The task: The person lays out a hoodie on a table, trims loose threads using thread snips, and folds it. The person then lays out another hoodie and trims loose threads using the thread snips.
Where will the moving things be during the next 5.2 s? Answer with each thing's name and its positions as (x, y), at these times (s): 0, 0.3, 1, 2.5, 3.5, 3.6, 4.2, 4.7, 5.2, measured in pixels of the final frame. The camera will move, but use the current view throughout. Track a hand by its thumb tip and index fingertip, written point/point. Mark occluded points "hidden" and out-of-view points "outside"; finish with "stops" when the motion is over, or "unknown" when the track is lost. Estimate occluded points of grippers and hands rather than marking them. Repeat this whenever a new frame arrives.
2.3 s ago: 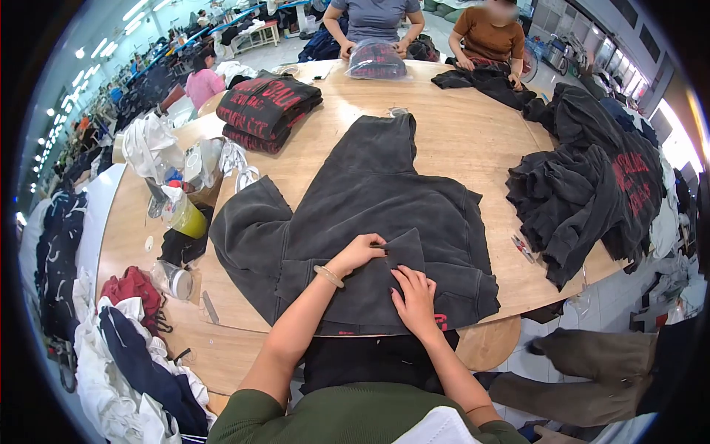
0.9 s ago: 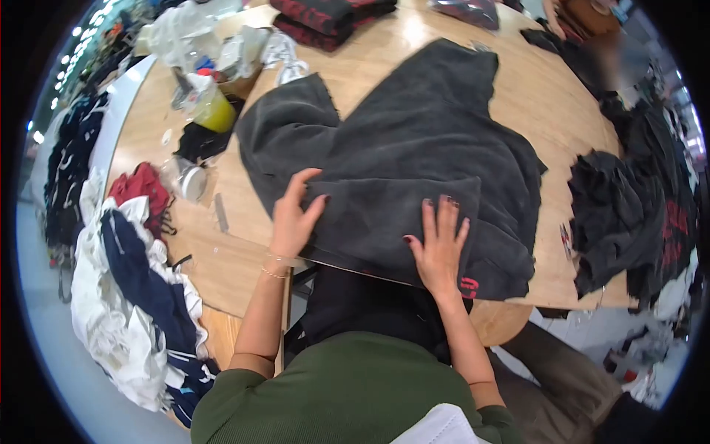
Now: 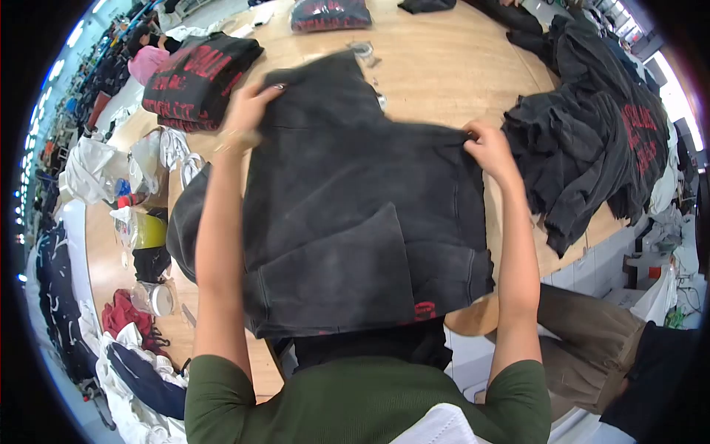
dark grey hoodie with red lettering: (349, 211) (344, 303) (347, 270) (391, 300) (356, 369) (358, 357) (327, 341) stops
left hand: (280, 91)/(281, 87) (217, 298)/(219, 281) (245, 210)/(231, 186) (243, 203)/(236, 189) (272, 240)/(266, 218) (322, 346)/(356, 350) outside outside outside
right hand: (468, 149)/(464, 137) (486, 268)/(474, 257) (518, 285)/(515, 273) (504, 275)/(502, 267) (494, 275)/(492, 266) (491, 271)/(488, 263) (489, 277)/(487, 267) stops

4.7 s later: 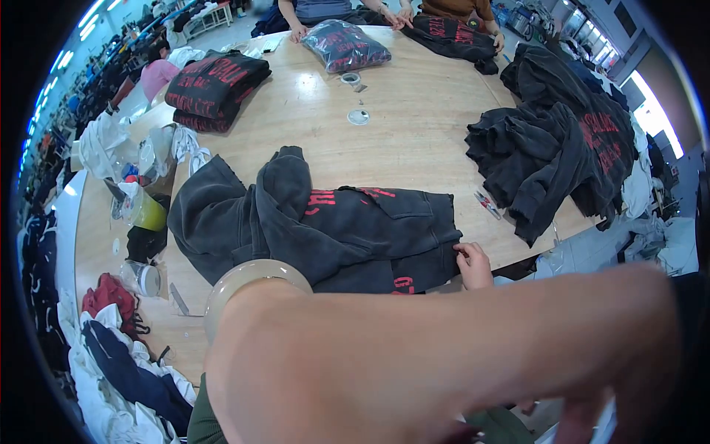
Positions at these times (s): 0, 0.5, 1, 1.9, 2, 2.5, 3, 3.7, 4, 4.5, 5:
dark grey hoodie with red lettering: (322, 233) (322, 233) (321, 233) (393, 284) (325, 241) (328, 243) (328, 242) (325, 241) (325, 240) (329, 235) (329, 235)
left hand: (476, 437)/(523, 439) outside outside (276, 440)/(287, 217) (222, 429)/(128, 193) (135, 305)/(126, 126) (148, 293)/(142, 139) (405, 281)/(414, 174) (405, 277)/(412, 177) (504, 254)/(521, 173) (624, 227)/(639, 172)
right hand: (460, 254)/(457, 246) (459, 254)/(456, 247) (459, 253)/(456, 246) (459, 252)/(457, 245) (459, 252)/(456, 246) (458, 254)/(455, 247) (458, 253)/(455, 247) (458, 253)/(455, 246) (457, 253)/(455, 246) (486, 253)/(483, 241) unknown

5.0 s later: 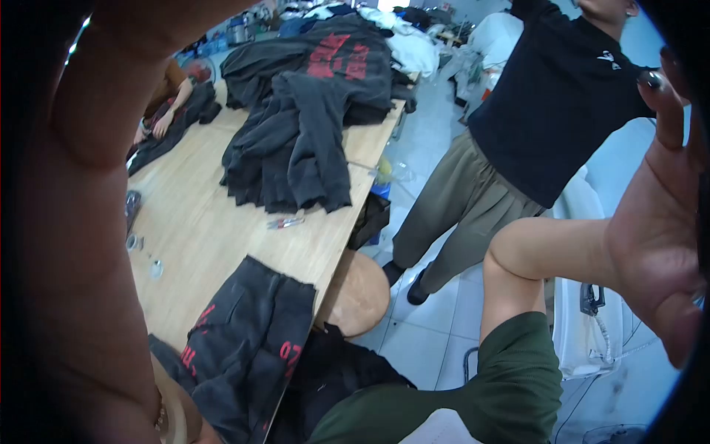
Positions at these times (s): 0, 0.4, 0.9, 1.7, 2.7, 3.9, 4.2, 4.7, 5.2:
left hand: (184, 245)/(158, 163) (210, 215)/(186, 122) (99, 216)/(84, 157) (110, 243)/(95, 186) (89, 285)/(73, 241) (224, 409)/(213, 388) (263, 426)/(252, 417) (221, 442)/(201, 426) unknown

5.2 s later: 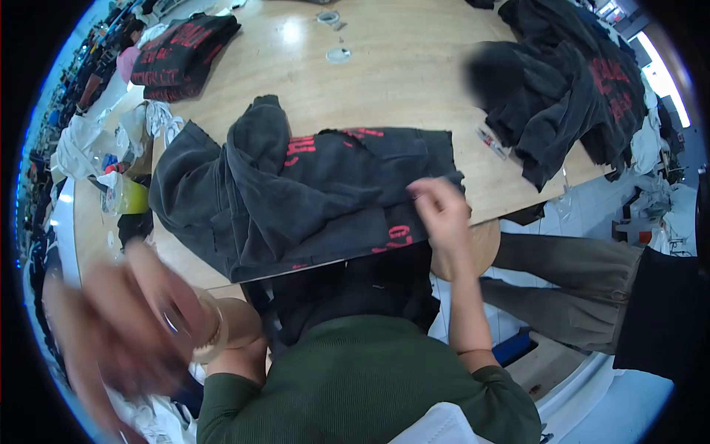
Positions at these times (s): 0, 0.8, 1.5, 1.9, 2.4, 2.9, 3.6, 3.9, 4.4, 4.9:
dark grey hoodie with red lettering: (308, 194) (306, 196) (310, 196) (308, 202) (298, 209) (306, 190) (304, 186) (300, 153) (311, 153) (324, 136)
left hand: (163, 419)/(127, 410) (379, 212)/(386, 182) (240, 154)/(220, 120) (196, 235)/(163, 198) (193, 217)/(187, 179) (222, 149)/(225, 145) (225, 150)/(222, 138) (226, 151)/(223, 140) (224, 141)/(222, 140) (219, 141)/(219, 142)
right hand: (421, 197)/(416, 191) (462, 171)/(464, 176) (389, 166)/(396, 140) (389, 165)/(397, 140) (390, 165)/(397, 140) (404, 145)/(410, 123) (316, 111)/(310, 108) (406, 33)/(407, 32) (425, 128)/(427, 124) (338, 178)/(344, 155)

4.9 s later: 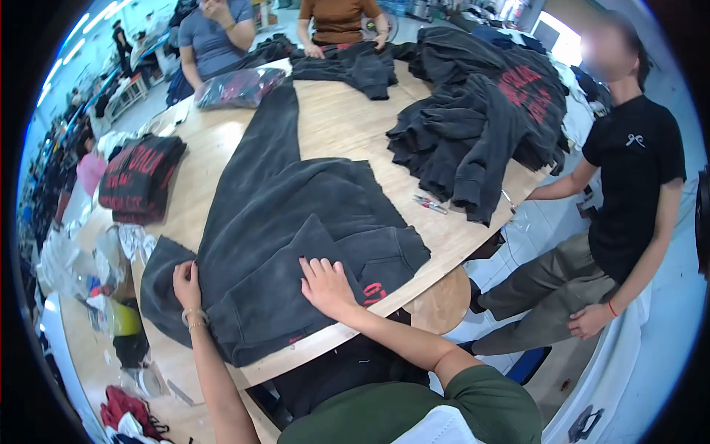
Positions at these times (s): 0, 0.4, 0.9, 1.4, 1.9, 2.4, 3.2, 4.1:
dark grey hoodie with red lettering: (283, 244) (256, 256) (251, 253) (263, 255) (270, 263) (328, 152) stops
left hand: (193, 264)/(193, 264) (194, 266)/(194, 266) (192, 267)/(192, 266) (191, 265)/(190, 263) (193, 264)/(194, 260) (159, 330)/(162, 317) unknown
right hand: (304, 281)/(303, 260) (304, 281)/(301, 263) (302, 280)/(301, 262) (304, 275)/(306, 261) (310, 281)/(302, 267) (348, 298)/(349, 287) (368, 271)/(364, 265) (380, 260)/(379, 253)

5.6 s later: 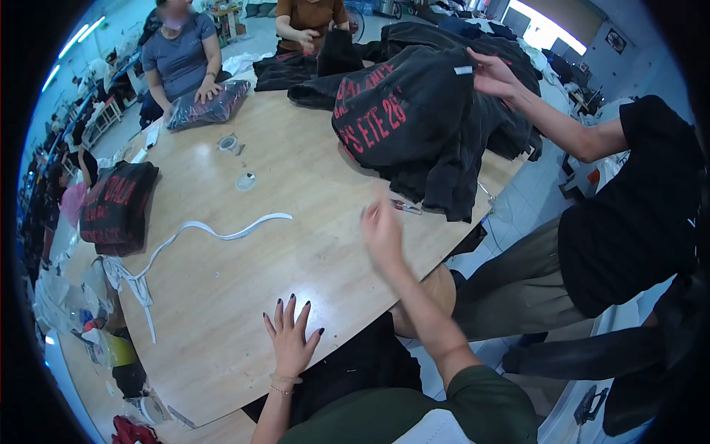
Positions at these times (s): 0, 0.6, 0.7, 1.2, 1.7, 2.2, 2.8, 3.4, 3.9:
dark grey hoodie with red lettering: hidden hidden (452, 81) (465, 90) (414, 99) (294, 198) (217, 271) (198, 235) (153, 211)
left hand: (320, 332)/(308, 306) (319, 332)/(307, 306) (320, 332)/(308, 307) (320, 331)/(308, 307) (323, 316)/(306, 288) (266, 235)/(260, 232) (220, 356)/(190, 339) (206, 281)/(164, 263) unknown
right hand: (367, 215)/(377, 185) (386, 198)/(387, 186) (414, 196)/(417, 186) (485, 144)/(483, 149) (213, 211)/(229, 190) (340, 244)/(336, 235) (363, 260)/(359, 231) (189, 143)/(158, 123) unknown

